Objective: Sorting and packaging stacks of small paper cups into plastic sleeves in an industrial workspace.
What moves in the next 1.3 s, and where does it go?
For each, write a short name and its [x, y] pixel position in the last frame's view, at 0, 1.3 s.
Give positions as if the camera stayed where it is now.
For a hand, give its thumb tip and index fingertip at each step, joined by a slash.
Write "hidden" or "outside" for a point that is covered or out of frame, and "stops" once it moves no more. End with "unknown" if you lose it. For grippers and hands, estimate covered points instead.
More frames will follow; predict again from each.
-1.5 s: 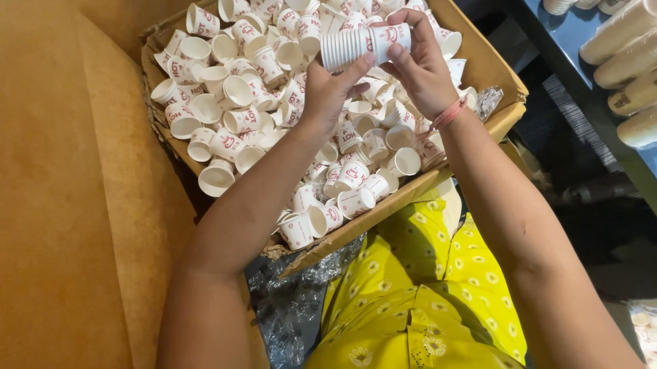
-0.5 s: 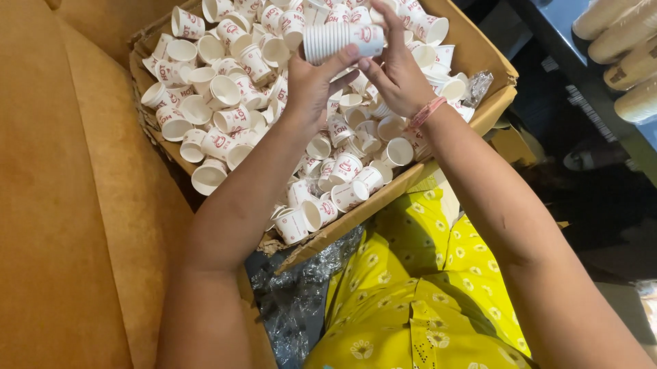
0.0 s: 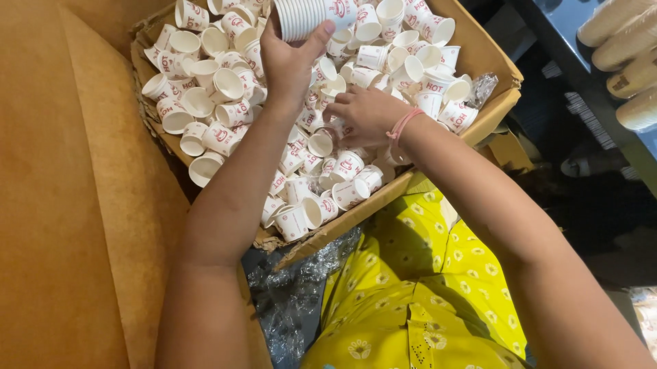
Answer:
stack of white paper cups with red print: [314, 14] [361, 34]
left hand: [328, 24]/[312, 12] [364, 50]/[353, 34]
right hand: [344, 147]/[328, 115] [385, 57]/[394, 15]

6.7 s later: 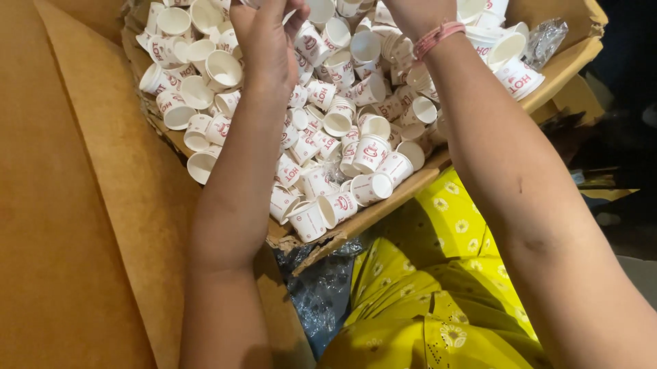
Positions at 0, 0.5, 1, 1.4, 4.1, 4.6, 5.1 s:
stack of white paper cups with red print: [251, 2] outside outside outside outside outside [352, 14]

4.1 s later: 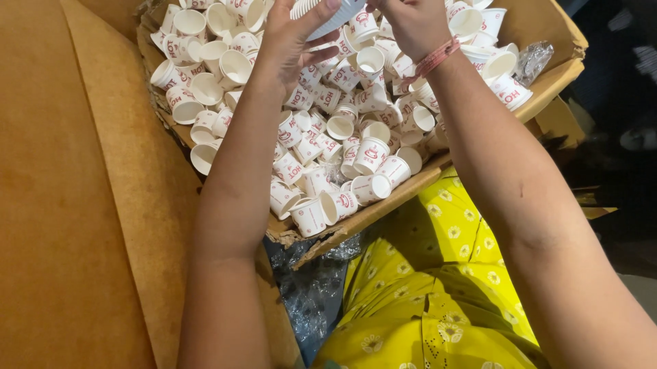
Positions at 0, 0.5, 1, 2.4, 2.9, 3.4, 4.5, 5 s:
stack of white paper cups with red print: [326, 12] [333, 14] [345, 32] [321, 3] [332, 21] [303, 20] [332, 50] [306, 22]
left hand: [331, 8]/outside [337, 4]/outside outside/[350, 11] [339, 11]/outside [343, 42]/[330, 0] outside [345, 25]/[344, 13] outside

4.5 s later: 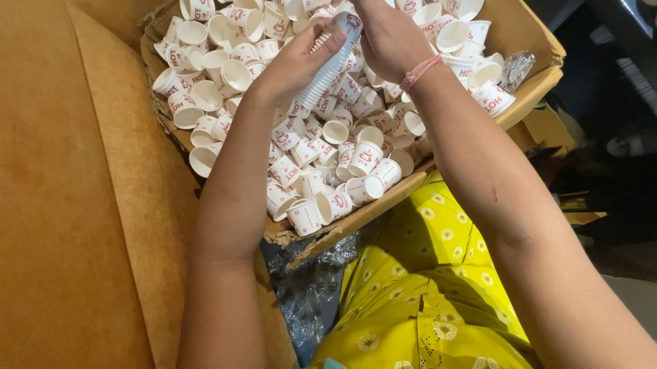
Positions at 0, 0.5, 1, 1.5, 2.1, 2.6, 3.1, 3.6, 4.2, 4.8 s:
stack of white paper cups with red print: [328, 59] [303, 34] [327, 27] [330, 30] [306, 20] [331, 31] [301, 27] [301, 23] [335, 42] [303, 27]
left hand: [340, 36]/[340, 25] outside [341, 34]/[325, 9] [348, 37]/[338, 13] [324, 2]/outside [342, 42]/[324, 13] outside [316, 3]/outside [348, 30]/[342, 7] outside
right hand: [367, 29]/[352, 3] [368, 63]/[352, 56] [370, 14]/outside [370, 18]/outside [347, 113]/[344, 94] [374, 18]/outside [365, 31]/outside [353, 90]/[362, 71] outside [369, 81]/[348, 50]

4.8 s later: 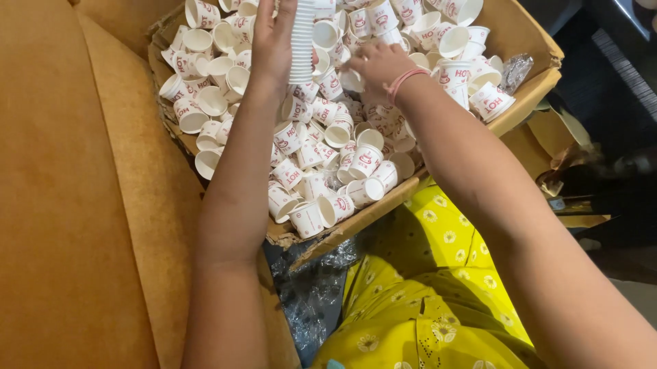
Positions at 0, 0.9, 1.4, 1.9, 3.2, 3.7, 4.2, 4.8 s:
stack of white paper cups with red print: [301, 37] [335, 58] [329, 68] [325, 74] [329, 74] [317, 58] [321, 54] [325, 67]
left hand: outside [336, 35]/[341, 17] [340, 39]/[341, 46] [336, 39]/[340, 49] [344, 37]/[345, 55] [320, 12]/[327, 23] [329, 21]/[333, 29] [341, 37]/[343, 34]
right hand: [368, 87]/[345, 58] [375, 32]/outside [360, 35]/[347, 12] [344, 16]/[344, 4] outside [369, 103]/[370, 84] [386, 16]/[372, 0] [374, 19]/outside

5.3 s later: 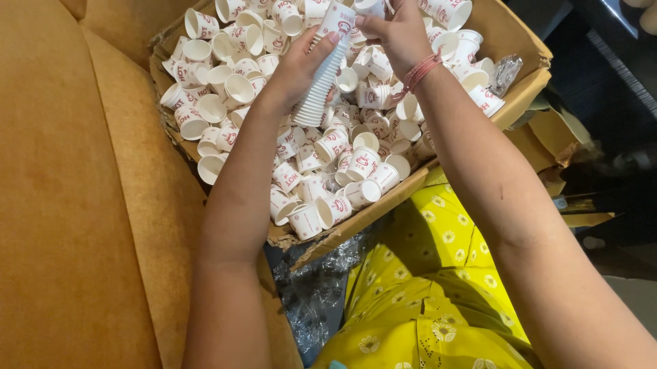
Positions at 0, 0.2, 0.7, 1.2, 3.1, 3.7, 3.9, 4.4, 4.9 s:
stack of white paper cups with red print: [323, 67] [319, 53] [309, 35] [399, 66] hidden hidden hidden hidden hidden
clear plastic sleeve: hidden hidden hidden hidden hidden [358, 247] [447, 219] [487, 228] [530, 270]
left hand: [333, 36]/[340, 34] [316, 13]/[329, 15] [298, 41]/[293, 3] [394, 94]/[388, 18] unknown
right hand: [359, 22]/[363, 1] [360, 18]/outside [328, 80]/[323, 22] [414, 104]/[437, 38] [514, 197]/[505, 189] [378, 244]/[372, 241] [460, 226]/[460, 225] [568, 225]/[592, 192] [592, 238]/[592, 231]

